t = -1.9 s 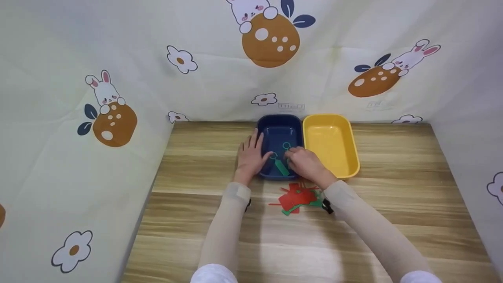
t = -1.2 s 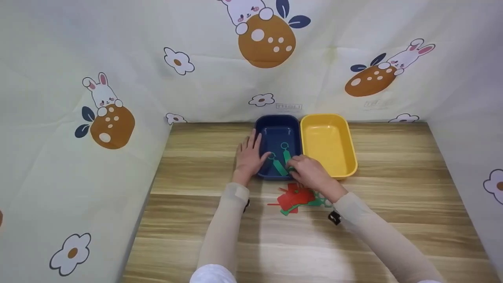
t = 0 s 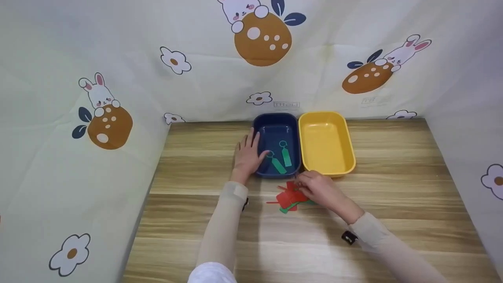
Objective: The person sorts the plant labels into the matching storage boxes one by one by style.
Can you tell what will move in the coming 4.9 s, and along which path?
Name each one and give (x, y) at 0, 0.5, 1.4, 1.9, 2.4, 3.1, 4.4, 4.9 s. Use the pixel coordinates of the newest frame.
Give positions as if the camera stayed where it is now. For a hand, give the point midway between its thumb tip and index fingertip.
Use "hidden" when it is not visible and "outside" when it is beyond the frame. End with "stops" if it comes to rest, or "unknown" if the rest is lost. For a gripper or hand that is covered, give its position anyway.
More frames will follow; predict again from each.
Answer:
green ring-top plant label: (310, 203) (310, 203) (310, 203) (310, 203) (313, 201) (313, 203) (317, 200) (316, 182)
right hand: (294, 189) (300, 193) (307, 196) (310, 199) (313, 202) (315, 204) (321, 200) (319, 182)

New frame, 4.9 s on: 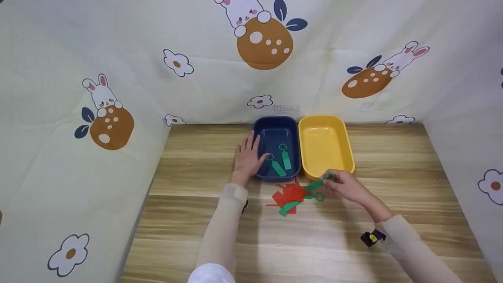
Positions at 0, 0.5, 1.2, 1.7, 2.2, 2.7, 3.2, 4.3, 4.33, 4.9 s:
green ring-top plant label: (316, 185) (307, 168) (288, 160) (285, 161) (282, 164) stops
right hand: (319, 185) (306, 164) (285, 154) (281, 157) (280, 153) (279, 162) (276, 165) (277, 172) (278, 172) (290, 161)

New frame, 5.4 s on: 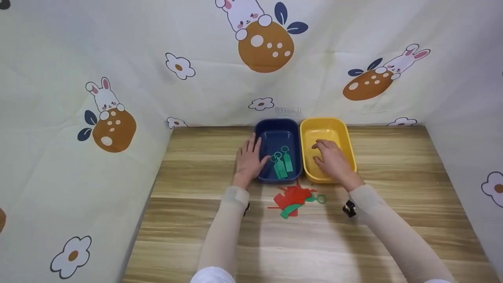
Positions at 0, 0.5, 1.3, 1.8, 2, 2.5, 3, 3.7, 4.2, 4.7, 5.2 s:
right hand: (310, 155) (327, 152) (332, 149) unknown

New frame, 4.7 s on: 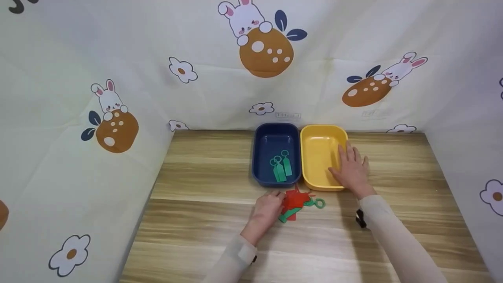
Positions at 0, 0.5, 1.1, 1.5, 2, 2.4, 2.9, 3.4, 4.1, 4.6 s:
red T-shaped plant label: (287, 200) (288, 199) (289, 196) (291, 195) (290, 195) (290, 194) (294, 191) (298, 180) (312, 171) (316, 178)
left hand: (280, 203) (283, 202) (284, 199) (283, 197) (281, 197) (283, 200) (291, 198) (297, 184) (310, 172) (314, 179)

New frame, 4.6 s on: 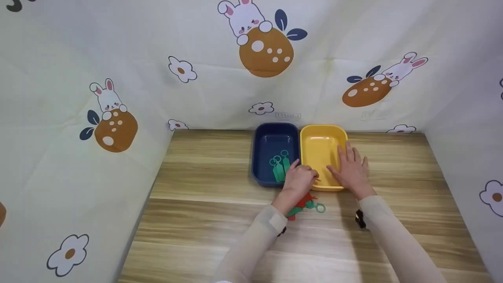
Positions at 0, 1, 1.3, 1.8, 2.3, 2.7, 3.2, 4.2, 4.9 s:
left hand: (314, 179) (321, 189) (322, 192) (319, 192) (300, 194) (297, 200) (302, 203) (299, 207) (298, 208)

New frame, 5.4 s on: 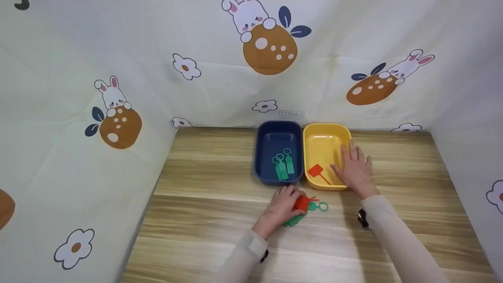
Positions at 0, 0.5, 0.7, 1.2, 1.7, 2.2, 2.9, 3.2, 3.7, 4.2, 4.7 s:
red T-shaped plant label: (302, 203) (301, 203) (301, 203) (301, 204) (302, 205) (302, 204) (303, 203) (303, 199) (303, 193) (303, 187) (305, 180)
left hand: (302, 205) (299, 206) (300, 205) (299, 205) (299, 200) (298, 206) (301, 203) (301, 199) (300, 195) (300, 189) (302, 182)

